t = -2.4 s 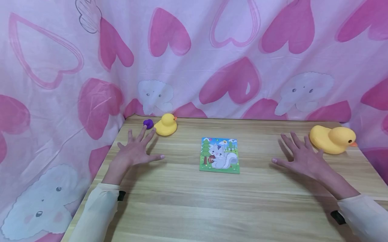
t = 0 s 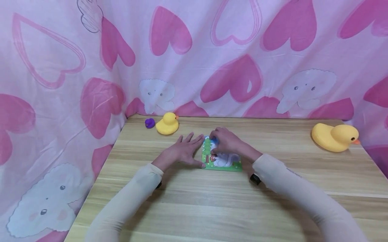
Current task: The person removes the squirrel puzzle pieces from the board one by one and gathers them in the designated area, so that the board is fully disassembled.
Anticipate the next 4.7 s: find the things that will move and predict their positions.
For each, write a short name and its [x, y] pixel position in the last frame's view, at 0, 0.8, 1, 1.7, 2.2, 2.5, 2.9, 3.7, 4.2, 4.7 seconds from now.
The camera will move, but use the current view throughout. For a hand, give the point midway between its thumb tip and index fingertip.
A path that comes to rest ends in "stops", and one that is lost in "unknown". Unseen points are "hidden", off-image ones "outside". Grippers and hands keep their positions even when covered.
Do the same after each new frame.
jigsaw piece with green treetop: [212, 144] [212, 144] [212, 143] [212, 141] [234, 138] [249, 141] [252, 144] hidden hidden hidden
right hand: [211, 146] [210, 145] [211, 145] [213, 142] [236, 139] [251, 142] [255, 145] [222, 142] [220, 146] [221, 147]

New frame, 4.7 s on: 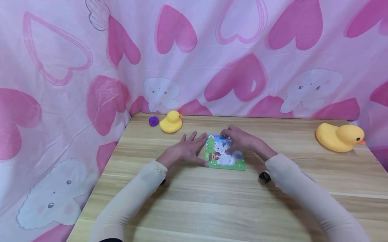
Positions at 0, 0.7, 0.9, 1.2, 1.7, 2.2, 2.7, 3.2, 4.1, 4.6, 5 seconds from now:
jigsaw piece with blue sky and squirrel ear: [226, 143] [225, 142] [226, 142] [225, 141] [224, 141] [224, 141] [238, 137] [262, 140] [269, 143] [270, 143] [272, 143]
right hand: [224, 146] [224, 145] [225, 144] [224, 143] [225, 143] [225, 142] [239, 138] [265, 142] [268, 143] [247, 141] [236, 146]

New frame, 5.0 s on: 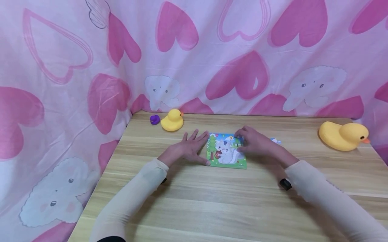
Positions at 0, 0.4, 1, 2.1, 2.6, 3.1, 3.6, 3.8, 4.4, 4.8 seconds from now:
jigsaw piece with small trees and sky: [238, 141] [238, 141] [239, 141] [237, 141] [253, 134] [283, 139] [288, 143] stops
right hand: [237, 144] [236, 145] [237, 144] [239, 142] [255, 135] [286, 140] [291, 143] [281, 139] [238, 142] [219, 143]

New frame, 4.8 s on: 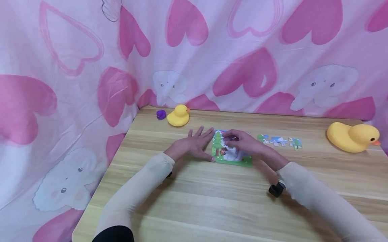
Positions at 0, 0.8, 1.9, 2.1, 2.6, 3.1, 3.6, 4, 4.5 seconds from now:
jigsaw piece with tree and squirrel cheek: [222, 147] [222, 146] [223, 144] [223, 144] [233, 144] [259, 148] [266, 152] [264, 152] hidden
right hand: [225, 140] [221, 147] [220, 146] [221, 145] [233, 145] [259, 149] [265, 154] [260, 151] [236, 150]

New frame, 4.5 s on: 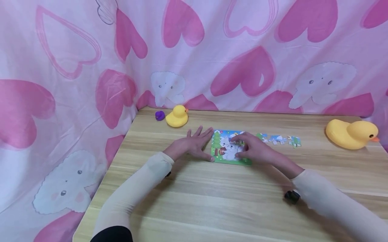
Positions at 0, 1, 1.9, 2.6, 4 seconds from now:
jigsaw piece with white squirrel body: [232, 148] [231, 147] [231, 147] [231, 144] [283, 154]
right hand: [235, 149] [231, 147] [231, 147] [235, 144] [285, 154]

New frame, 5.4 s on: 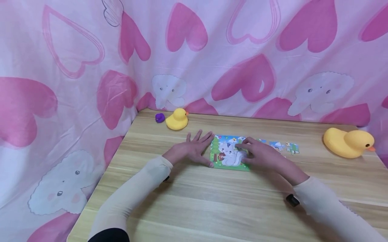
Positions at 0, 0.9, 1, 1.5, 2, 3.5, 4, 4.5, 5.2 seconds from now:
jigsaw piece with white squirrel tail: [241, 153] [240, 154] [240, 153] [240, 153] [239, 152] [296, 160] [297, 163] stops
right hand: [240, 154] [239, 154] [239, 154] [240, 153] [240, 154] [301, 161] [302, 165] [293, 160] [242, 161]

